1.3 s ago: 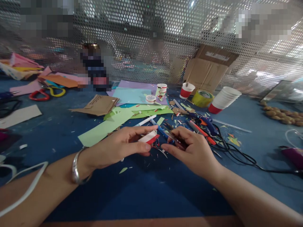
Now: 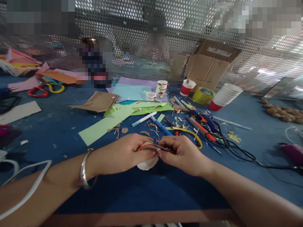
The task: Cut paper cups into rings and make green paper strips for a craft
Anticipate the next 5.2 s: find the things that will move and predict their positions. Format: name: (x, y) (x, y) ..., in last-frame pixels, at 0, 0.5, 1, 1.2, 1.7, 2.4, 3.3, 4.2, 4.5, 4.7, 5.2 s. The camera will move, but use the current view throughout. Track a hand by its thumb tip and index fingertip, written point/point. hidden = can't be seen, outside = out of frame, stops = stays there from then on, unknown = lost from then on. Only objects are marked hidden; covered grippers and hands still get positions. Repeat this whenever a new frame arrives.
cut-down red and white paper cup: (148, 158) (147, 162) (150, 159) (150, 148) (148, 134) (151, 141) (149, 144) (152, 149) (150, 143) (150, 145) (153, 151)
scissors with red handles: (164, 148) (166, 143) (172, 137) (173, 135) (168, 133) (168, 140) (169, 144) (164, 144) (175, 128) (170, 131) (176, 135)
left hand: (158, 155)/(151, 161) (163, 163)/(152, 167) (167, 159)/(158, 165) (163, 148)/(157, 152) (158, 134)/(157, 135) (161, 142)/(155, 148) (156, 146)/(153, 152) (162, 149)/(152, 157) (161, 142)/(156, 147) (163, 146)/(157, 147) (163, 151)/(158, 153)
right hand: (160, 155)/(161, 159) (159, 156)/(163, 158) (162, 149)/(165, 154) (162, 140)/(168, 148) (164, 137)/(174, 148) (162, 143)/(173, 152) (163, 150)/(172, 155) (161, 147)/(172, 161) (171, 129)/(176, 144) (167, 134)/(169, 144) (161, 143)/(163, 145)

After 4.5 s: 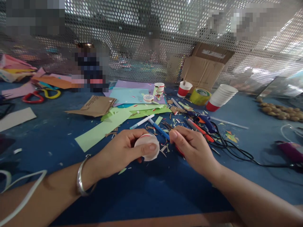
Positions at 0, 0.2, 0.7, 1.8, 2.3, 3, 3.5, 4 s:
cut-down red and white paper cup: (147, 147) (148, 149) (151, 155) (150, 155) (149, 144) (150, 146) (151, 148) (147, 140)
scissors with red handles: (172, 131) (168, 134) (173, 138) (179, 128) (166, 139) (167, 148) (168, 149) (175, 148)
left hand: (159, 146)/(154, 151) (161, 150)/(155, 151) (161, 154)/(156, 157) (163, 148)/(161, 150) (158, 147)/(160, 141) (154, 149)/(160, 144) (159, 152)/(159, 149) (156, 143)/(155, 131)
right hand: (168, 132)/(174, 147) (165, 137)/(167, 147) (159, 147)/(161, 148) (169, 137)/(174, 142) (163, 146)/(166, 146) (159, 156)/(169, 155) (161, 155)/(170, 159) (168, 134)/(173, 141)

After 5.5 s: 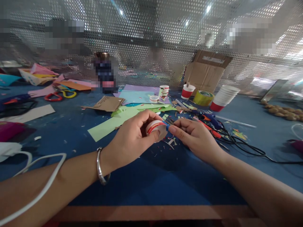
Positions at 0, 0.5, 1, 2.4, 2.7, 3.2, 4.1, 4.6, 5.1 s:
cut-down red and white paper cup: (156, 129) (157, 132) (151, 122) (152, 124) (152, 126) (153, 132) stops
scissors with red handles: (171, 125) (176, 128) (168, 126) (168, 129) (167, 129) (169, 129) (171, 129) (172, 130) (172, 133)
left hand: (165, 130)/(162, 123) (163, 133)/(165, 129) (160, 123)/(155, 123) (160, 127)/(157, 124) (161, 127)/(156, 123) (156, 129)/(158, 125) (162, 126)/(157, 119) (163, 128)/(156, 123) (164, 131)/(157, 127)
right hand: (168, 128)/(174, 136) (166, 134)/(170, 138) (167, 129)/(172, 137) (166, 132)/(179, 143) (166, 132)/(179, 142) (167, 132)/(180, 143) (169, 133)/(174, 140) (169, 136)/(177, 141) (167, 139)/(178, 142)

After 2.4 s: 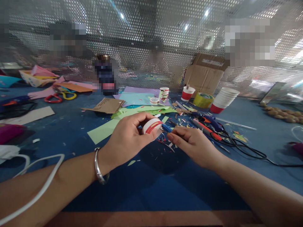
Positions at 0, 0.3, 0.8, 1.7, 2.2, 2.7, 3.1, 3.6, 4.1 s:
cut-down red and white paper cup: (152, 127) (153, 128) (154, 135) (153, 131) (154, 131) (153, 132) (154, 133) (156, 134) (158, 137)
scissors with red handles: (169, 132) (168, 132) (170, 132) (171, 132) (173, 132) (173, 135) stops
left hand: (161, 129)/(158, 126) (162, 129)/(157, 125) (157, 132)/(159, 127) (163, 129)/(157, 121) (164, 131)/(157, 125) (165, 134)/(157, 129) (165, 136)/(159, 130) (166, 137)/(158, 134) (169, 139)/(160, 137)
right hand: (167, 135)/(180, 146) (167, 134)/(180, 145) (168, 135)/(181, 146) (170, 135)/(175, 142) (170, 138)/(178, 144) (168, 141)/(179, 144) (168, 141)/(177, 144) stops

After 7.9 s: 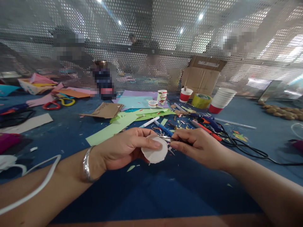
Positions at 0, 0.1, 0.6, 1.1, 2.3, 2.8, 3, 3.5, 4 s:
cut-down red and white paper cup: (155, 149) (154, 153) (153, 140) (158, 143) (149, 141) (148, 139) (149, 141) (150, 142) (151, 144)
scissors with red handles: (170, 139) (171, 143) (170, 132) (178, 132) (170, 137) (169, 136) (169, 137) stops
left hand: (166, 146)/(160, 145) (165, 149)/(159, 148) (163, 136)/(157, 137) (167, 139)/(160, 142) (159, 139)/(151, 143) (163, 140)/(150, 139) (167, 142)/(150, 140) (172, 147)/(152, 141) (175, 152)/(153, 143)
right hand: (170, 144)/(175, 150) (170, 146)/(176, 152) (169, 135)/(173, 142) (168, 139)/(174, 142) (167, 142)/(177, 149) (167, 142)/(175, 149) (168, 142)/(174, 149) (168, 143)/(175, 151) (167, 143)/(180, 153)

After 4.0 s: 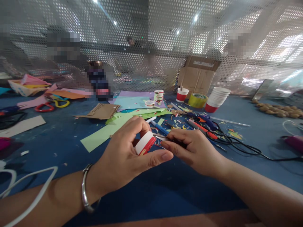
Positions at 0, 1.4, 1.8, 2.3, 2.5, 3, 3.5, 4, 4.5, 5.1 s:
cut-down red and white paper cup: (145, 144) (142, 136) (145, 138) (147, 141) (147, 141) (145, 142) (145, 142) (138, 142) (149, 136) (153, 141)
scissors with red handles: (164, 139) (165, 136) (164, 136) (165, 136) (165, 137) (162, 140) (162, 139) (160, 144) (170, 132) (171, 133)
left hand: (170, 152)/(148, 143) (158, 130)/(149, 137) (164, 144)/(150, 140) (170, 151)/(154, 139) (169, 153)/(152, 140) (156, 123)/(150, 140) (152, 121)/(150, 140) (150, 118)/(148, 140) (151, 122)/(150, 133) (154, 127)/(153, 138)
right hand: (163, 143)/(176, 152) (161, 140)/(172, 149) (162, 141)/(175, 151) (162, 141)/(176, 151) (164, 142)/(178, 152) (162, 143)/(175, 154) (163, 143)/(173, 153) (162, 147)/(173, 157) (167, 137)/(176, 145) (168, 141)/(182, 146)

